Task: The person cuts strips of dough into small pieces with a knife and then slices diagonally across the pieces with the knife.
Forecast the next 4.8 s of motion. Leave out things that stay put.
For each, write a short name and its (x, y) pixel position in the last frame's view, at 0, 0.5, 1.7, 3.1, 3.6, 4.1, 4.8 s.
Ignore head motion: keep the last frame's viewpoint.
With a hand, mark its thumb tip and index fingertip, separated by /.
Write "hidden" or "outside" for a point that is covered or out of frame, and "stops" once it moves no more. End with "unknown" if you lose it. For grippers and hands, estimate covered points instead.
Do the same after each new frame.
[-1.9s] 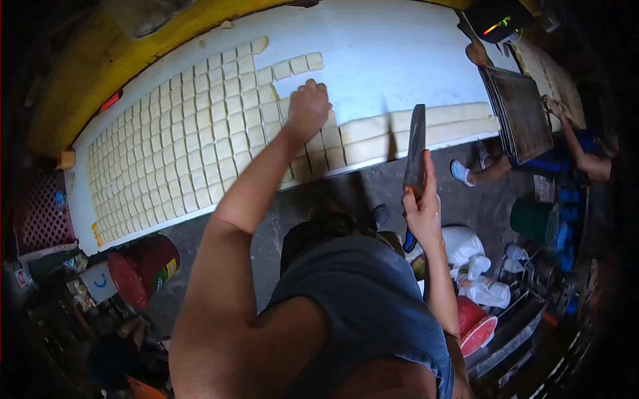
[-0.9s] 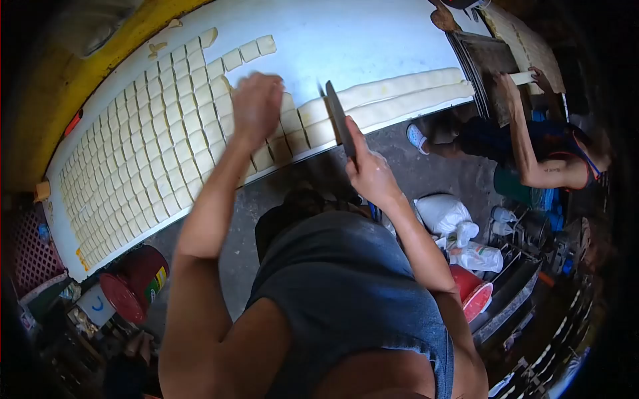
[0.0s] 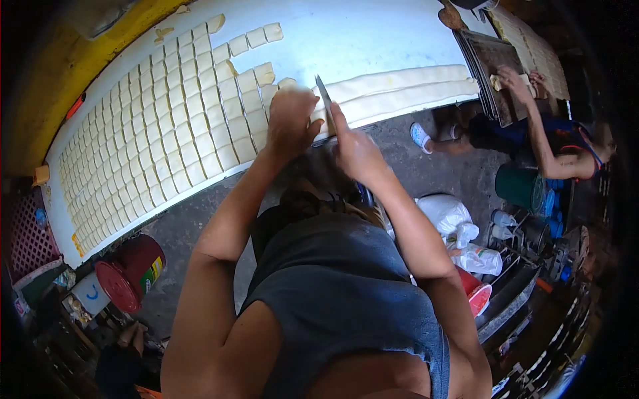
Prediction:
knife with blue handle: (333, 126) (359, 157) (367, 158) (401, 115) (388, 114) (401, 151) (427, 112)
left hand: (319, 122)/(316, 99) (318, 118)/(316, 100) (335, 113)/(334, 95) (354, 110)/(351, 91) (368, 103)/(365, 84) (369, 103)/(367, 83) (383, 107)/(384, 96)
right hand: (341, 147)/(338, 103) (367, 186)/(364, 137) (380, 183)/(375, 138) (404, 145)/(408, 99) (392, 134)/(391, 94) (410, 173)/(406, 128) (434, 135)/(431, 100)

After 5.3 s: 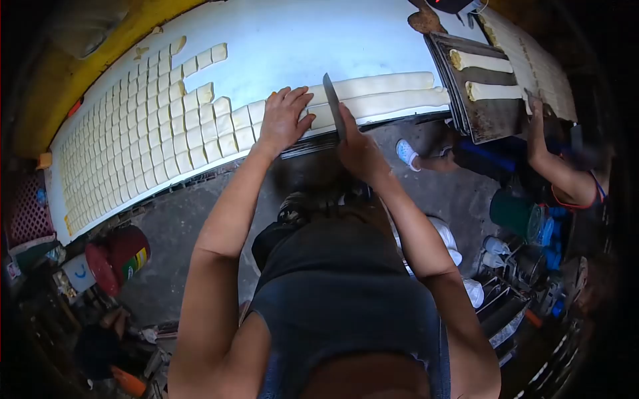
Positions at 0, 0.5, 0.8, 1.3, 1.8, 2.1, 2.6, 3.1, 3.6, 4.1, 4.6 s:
knife with blue handle: (338, 122) (331, 105) (342, 156) (352, 114) (348, 107) (372, 146) (371, 114) (377, 141) (389, 112) (382, 102) (407, 109)
left hand: (311, 116)/(311, 94) (319, 116)/(315, 93) (317, 117)/(313, 95) (318, 113)/(315, 92) (338, 114)/(335, 89) (337, 111)/(334, 90) (341, 107)/(339, 84) (354, 106)/(352, 84) (354, 108)/(353, 85) (372, 104)/(368, 80) (369, 102)/(368, 81)
right hand: (346, 143)/(346, 103) (331, 119)/(332, 84) (350, 184)/(347, 140) (355, 136)/(359, 95) (352, 126)/(350, 91) (376, 173)/(373, 128) (373, 136)/(375, 96) (384, 162)/(381, 123) (392, 132)/(394, 94) (383, 118)/(383, 86) (411, 131)/(414, 93)

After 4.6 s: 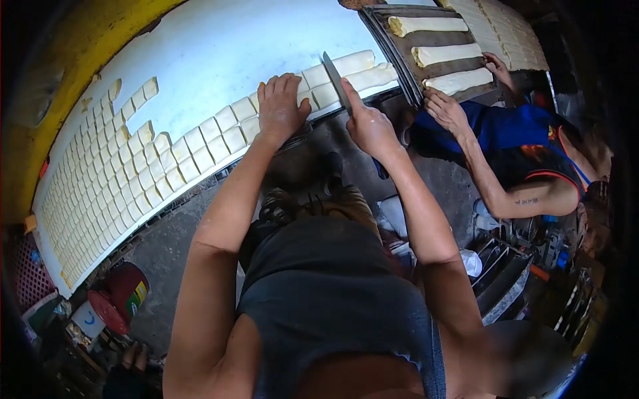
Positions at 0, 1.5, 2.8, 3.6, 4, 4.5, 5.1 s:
knife with blue handle: (343, 98) (367, 94) (349, 81) (370, 88) (369, 87) (384, 116) (384, 80)
left hand: (304, 100)/(297, 77) (321, 95)/(315, 70) (336, 90)/(330, 66) (347, 99)/(345, 79) (353, 83)/(349, 60) (353, 83)/(348, 62) (358, 97)/(358, 74)
right hand: (353, 121)/(347, 78) (370, 121)/(375, 77) (354, 97)/(347, 62) (376, 106)/(373, 69) (375, 109)/(370, 73) (397, 137)/(385, 96) (390, 103)/(388, 64)

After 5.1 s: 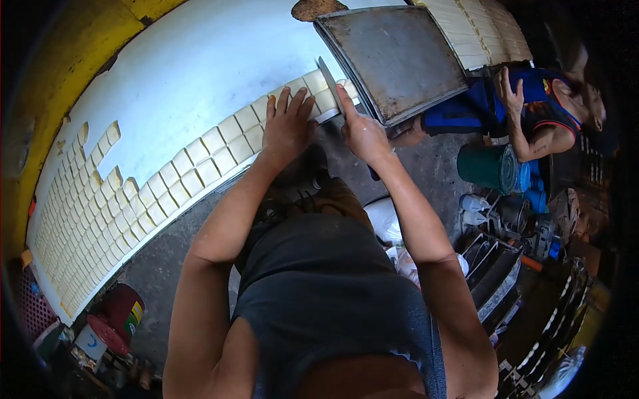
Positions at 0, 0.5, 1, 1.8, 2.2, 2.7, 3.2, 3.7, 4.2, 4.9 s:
knife with blue handle: (339, 103) (339, 101) (352, 125) (406, 112) (374, 112) (239, 93) (218, 86) (210, 75) (258, 125) (361, 143)
squarish piece of dough: (345, 91) (345, 91) (345, 91) (355, 95) (214, 52) (204, 70) (202, 72) (200, 70) (209, 60) (200, 73)
left hand: (313, 123)/(312, 98) (323, 96)/(315, 76) (324, 96)/(318, 75) (355, 106)/(356, 89) (214, 49)/(207, 46) (186, 72)/(183, 70) (191, 74)/(185, 67) (201, 74)/(194, 67) (207, 60)/(198, 52) (338, 79)/(328, 67)
right hand: (348, 126)/(342, 84) (349, 124)/(338, 84) (360, 146)/(348, 105) (399, 138)/(419, 92) (370, 133)/(385, 90) (252, 108)/(237, 66) (229, 101)/(216, 67) (212, 81)/(200, 55) (277, 150)/(259, 107) (356, 168)/(373, 128)

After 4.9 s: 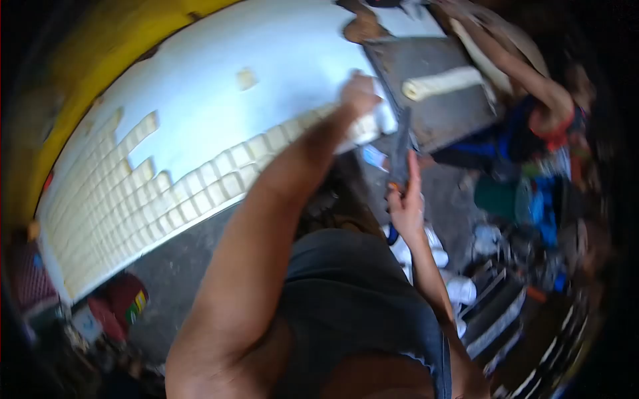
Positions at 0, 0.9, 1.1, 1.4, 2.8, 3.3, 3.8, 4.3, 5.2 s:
knife with blue handle: (399, 168) (309, 90) (327, 109) (323, 114) (137, 268) (74, 270) (80, 297) (84, 294) (79, 306)
squarish piece of dough: (246, 78) (251, 81) (259, 107) (267, 116) (255, 125) (255, 125) (255, 125) (255, 125) hidden
ragged dough scrap: hidden (241, 86) (244, 126) (251, 131) (186, 310) (133, 328) (54, 260) (48, 249) (48, 249)
left hand: (378, 103)/(369, 89) (249, 83)/(238, 78) (259, 110)/(253, 100) (269, 119)/(264, 110) (176, 316)/(173, 314) (128, 332)/(126, 329) (50, 284)/(49, 281) (64, 283)/(62, 275) (70, 286)/(67, 279)
right hand: (393, 190)/(412, 155) (309, 109)/(310, 69) (326, 124)/(330, 90) (321, 130)/(322, 94) (146, 276)/(134, 263) (79, 279)/(72, 265) (85, 305)/(78, 291) (89, 302)/(83, 290) (83, 313)/(77, 303)

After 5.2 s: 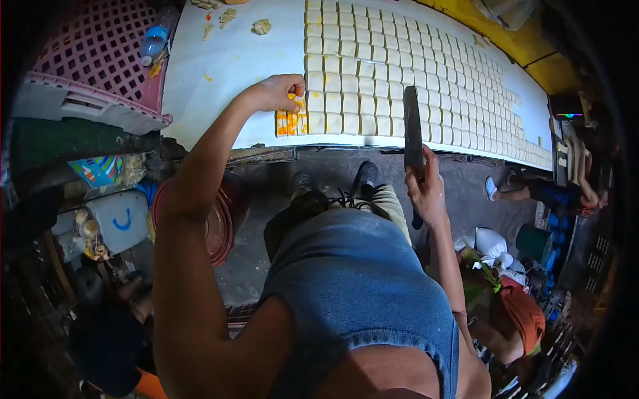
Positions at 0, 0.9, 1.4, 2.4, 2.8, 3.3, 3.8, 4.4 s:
knife with blue handle: (414, 155) (341, 140) (336, 140) (334, 117) (334, 115) (343, 127) (368, 153) (332, 92)
orange-filled dough slices: (296, 102) (268, 121) (252, 124) stops
left hand: (296, 113)/(298, 98) (268, 122)/(271, 112) (312, 131)/(310, 122) (301, 113)/(299, 103) (308, 106)/(304, 96) (312, 109)/(309, 102) (328, 129)/(327, 115) (301, 90)/(296, 82)
right hand: (410, 172)/(419, 147) (361, 167)/(348, 128) (354, 164)/(336, 129) (352, 140)/(332, 105) (352, 138)/(332, 104) (360, 150)/(342, 116) (390, 174)/(371, 139) (346, 113)/(331, 82)

